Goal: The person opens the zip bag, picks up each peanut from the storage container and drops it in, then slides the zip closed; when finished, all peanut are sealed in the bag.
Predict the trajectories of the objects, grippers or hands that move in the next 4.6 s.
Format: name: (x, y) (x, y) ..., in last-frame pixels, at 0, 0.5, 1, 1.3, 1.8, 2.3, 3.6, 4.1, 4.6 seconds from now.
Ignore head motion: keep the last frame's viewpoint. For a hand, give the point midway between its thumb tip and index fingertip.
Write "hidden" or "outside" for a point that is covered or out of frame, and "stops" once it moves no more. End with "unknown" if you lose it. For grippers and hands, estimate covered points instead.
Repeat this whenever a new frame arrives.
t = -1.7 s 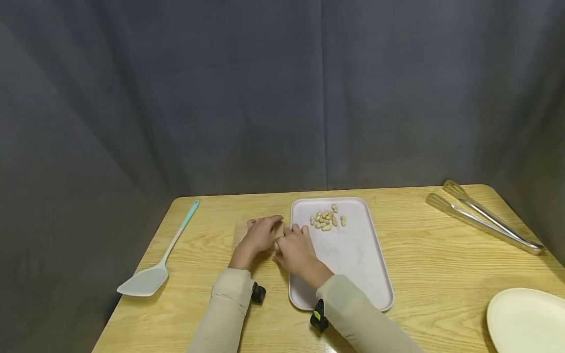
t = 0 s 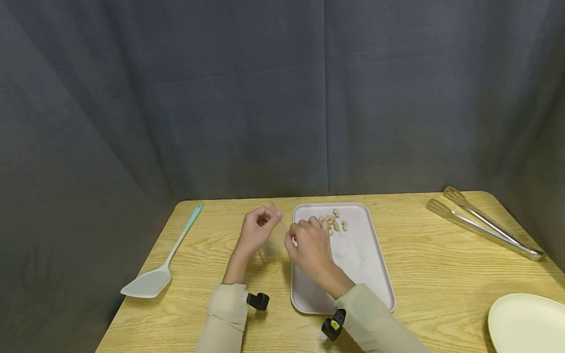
peanut in shell: (344, 226) (344, 226) (344, 226) (344, 226) (344, 226) (344, 226) hidden (345, 226) (337, 211)
left hand: (280, 215) (282, 219) (284, 224) (280, 226) (268, 225) (283, 222) stops
right hand: (291, 234) (286, 230) (286, 225) (287, 227) (298, 227) (297, 226) (339, 209) (345, 222) (334, 211)

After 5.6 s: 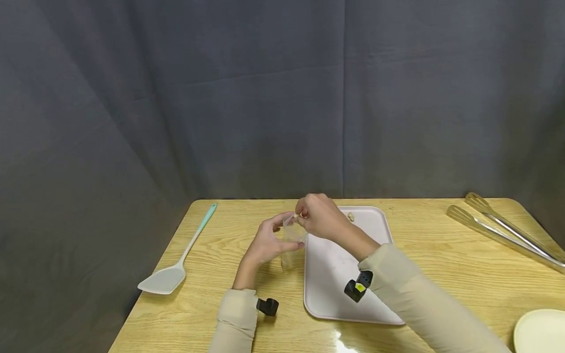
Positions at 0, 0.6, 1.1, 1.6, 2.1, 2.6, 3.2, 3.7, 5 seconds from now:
peanut in shell: (296, 217) (286, 264) hidden hidden hidden hidden hidden hidden hidden
peanut in shell: hidden hidden hidden (350, 229) (350, 229) (326, 210) (296, 216) (294, 219) hidden
right hand: (296, 216) (296, 217) (332, 211) (351, 224) (351, 228) (325, 210) (294, 215) (292, 218) (342, 233)

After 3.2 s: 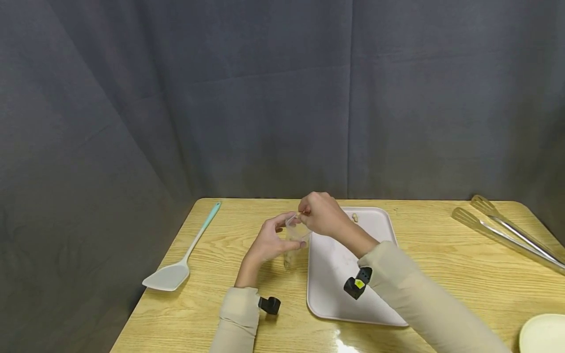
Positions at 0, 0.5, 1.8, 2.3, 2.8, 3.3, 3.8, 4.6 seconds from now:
peanut in shell: hidden hidden (343, 236) (341, 236) (319, 215) (299, 218) (298, 219) hidden
right hand: (298, 215) (296, 218) (346, 233) (344, 234) (320, 215) (299, 217) (297, 219) (329, 218)

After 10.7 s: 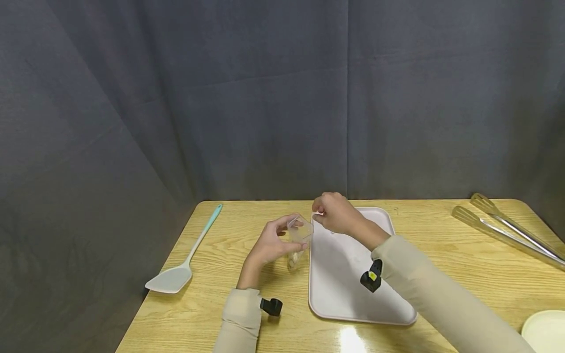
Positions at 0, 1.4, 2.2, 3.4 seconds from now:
peanut in shell: hidden (332, 229) (306, 211) hidden
right hand: (313, 213) (333, 225) (305, 210) (314, 206)

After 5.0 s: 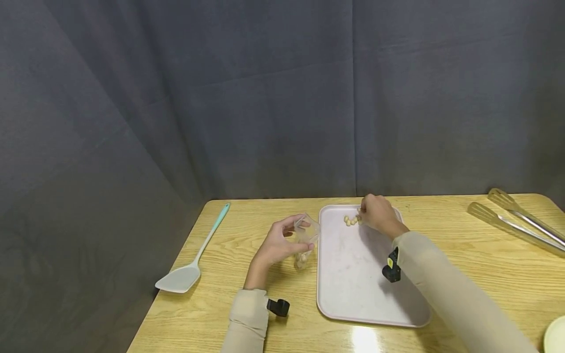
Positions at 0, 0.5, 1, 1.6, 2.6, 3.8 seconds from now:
peanut in shell: (361, 213) (334, 204) (312, 212) (309, 217) hidden hidden
peanut in shell: (358, 219) hidden hidden hidden (359, 220) (349, 208)
right hand: (358, 212) (332, 202) (314, 212) (307, 215) (358, 215) (349, 208)

